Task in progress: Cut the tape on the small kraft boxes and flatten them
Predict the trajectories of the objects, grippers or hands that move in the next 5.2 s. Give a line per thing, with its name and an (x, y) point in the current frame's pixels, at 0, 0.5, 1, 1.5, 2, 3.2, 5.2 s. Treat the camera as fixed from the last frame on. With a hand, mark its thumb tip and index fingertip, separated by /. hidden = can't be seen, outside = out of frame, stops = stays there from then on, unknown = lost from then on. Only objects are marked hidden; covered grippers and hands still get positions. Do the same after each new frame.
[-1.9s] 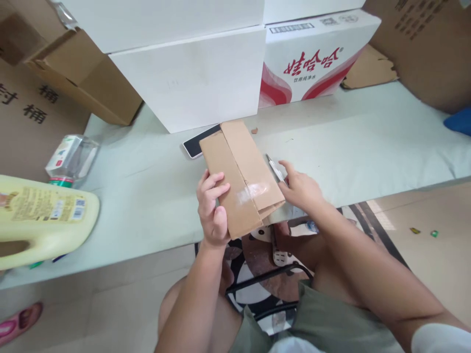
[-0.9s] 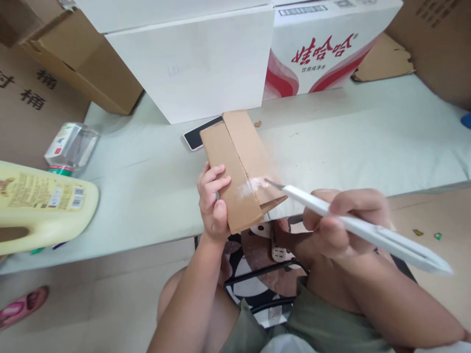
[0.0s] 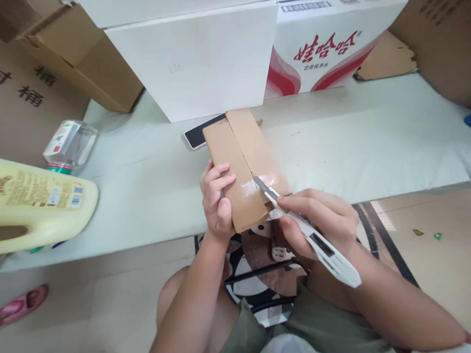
small kraft box: (245, 170) (243, 170) (245, 172) (244, 172) (241, 168) (227, 160) (237, 187)
white utility knife: (311, 235) (296, 233) (294, 238) (311, 235) (308, 227) (280, 169) hidden
left hand: (224, 200)/(237, 182) (223, 200)/(237, 182) (223, 201)/(236, 182) (223, 201)/(237, 183) (224, 198)/(237, 180) (204, 189)/(206, 175) unknown
right hand: (280, 214)/(274, 210) (277, 215)/(270, 213) (278, 216)/(271, 223) (287, 215)/(281, 225) (290, 216)/(285, 226) (286, 181)/(277, 160) (310, 164)/(310, 173)

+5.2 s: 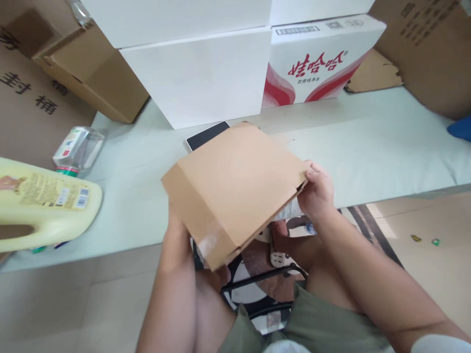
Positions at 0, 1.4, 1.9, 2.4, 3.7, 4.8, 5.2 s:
small kraft box: (235, 191) (249, 217) (240, 216) (220, 151) (378, 78) stops
right hand: (301, 168)/(303, 177) (278, 182)/(295, 186) (279, 172)/(276, 174) (288, 175)/(274, 181) (339, 172)/(340, 166) (161, 147)/(149, 138) (78, 101)/(39, 61)

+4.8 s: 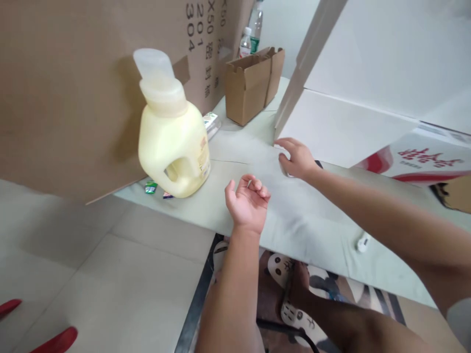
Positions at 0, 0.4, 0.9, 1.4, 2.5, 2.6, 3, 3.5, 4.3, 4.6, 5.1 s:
small kraft box: (254, 85) (252, 87) (261, 115) (350, 214) (356, 208) (359, 210) (353, 213) (352, 212) (332, 181) (330, 188) (366, 207)
left hand: (232, 178)/(249, 180) (219, 175)/(233, 174) (208, 180)/(220, 183) (315, 195)/(316, 183) (346, 208)/(335, 183) (348, 210)/(336, 180) (345, 210)/(335, 182) (341, 206)/(337, 198) (307, 187)/(300, 183) (318, 187)/(307, 185) unknown
right hand: (280, 155)/(272, 143) (241, 97)/(240, 66) (288, 136)/(283, 133) (416, 246)/(435, 231) (420, 242)/(450, 216) (421, 241)/(455, 214) (413, 243)/(420, 223) (421, 239)/(400, 221) (389, 243)/(362, 209) (392, 253)/(385, 215) (412, 260)/(411, 227)

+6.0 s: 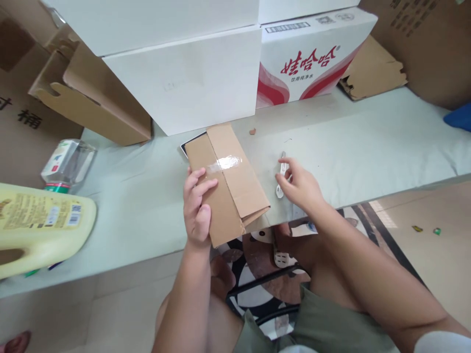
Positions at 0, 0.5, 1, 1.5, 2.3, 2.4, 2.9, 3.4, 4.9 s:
white utility knife: (281, 176) (275, 169) (300, 157) (262, 205) (277, 216) (291, 219) (282, 170) (277, 157) (277, 157)
small kraft box: (227, 183) (230, 183) (237, 185) (233, 183) (235, 185) (236, 184) (227, 181) (216, 174) (221, 195)
left hand: (204, 204)/(217, 184) (212, 207)/(224, 186) (220, 209)/(233, 187) (226, 208)/(237, 185) (225, 208)/(238, 187) (224, 208)/(236, 186) (206, 204)/(212, 185) (163, 193)/(168, 185) (158, 183)/(165, 194)
right hand: (277, 176)/(275, 164) (276, 183)/(268, 173) (287, 160)/(295, 145) (247, 194)/(235, 190) (260, 201)/(251, 206) (271, 203)/(260, 210) (272, 183)/(275, 159) (264, 193)/(256, 164) (302, 163)/(292, 171)

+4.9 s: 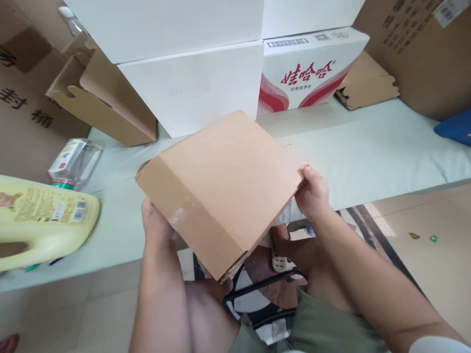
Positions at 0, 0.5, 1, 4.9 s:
small kraft box: (223, 194) (218, 197) (212, 191) (363, 83)
left hand: (164, 181)/(169, 193) (173, 189)/(172, 192) (155, 178)/(170, 183) (249, 263)/(247, 265)
right hand: (300, 165)/(291, 174) (276, 171)/(277, 178) (271, 177)/(276, 166) unknown

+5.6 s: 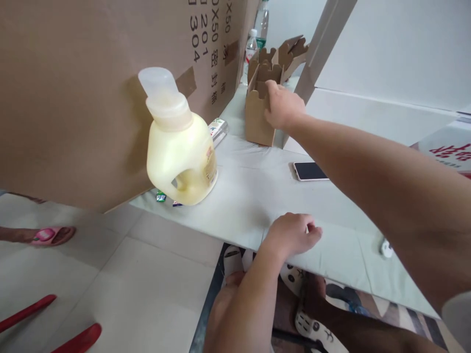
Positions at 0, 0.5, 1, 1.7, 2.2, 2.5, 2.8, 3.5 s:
small kraft box: (263, 106) (368, 225) outside outside outside outside outside (451, 226)
left hand: (318, 230)/(309, 237) (266, 193)/(265, 176) (366, 220)/(345, 203) (399, 244)/(356, 228) (380, 234)/(343, 222) (367, 233)/(343, 222) (354, 223)/(334, 215) (339, 212)/(323, 194)
right hand: (267, 113)/(262, 95) (448, 231)/(432, 226) unknown

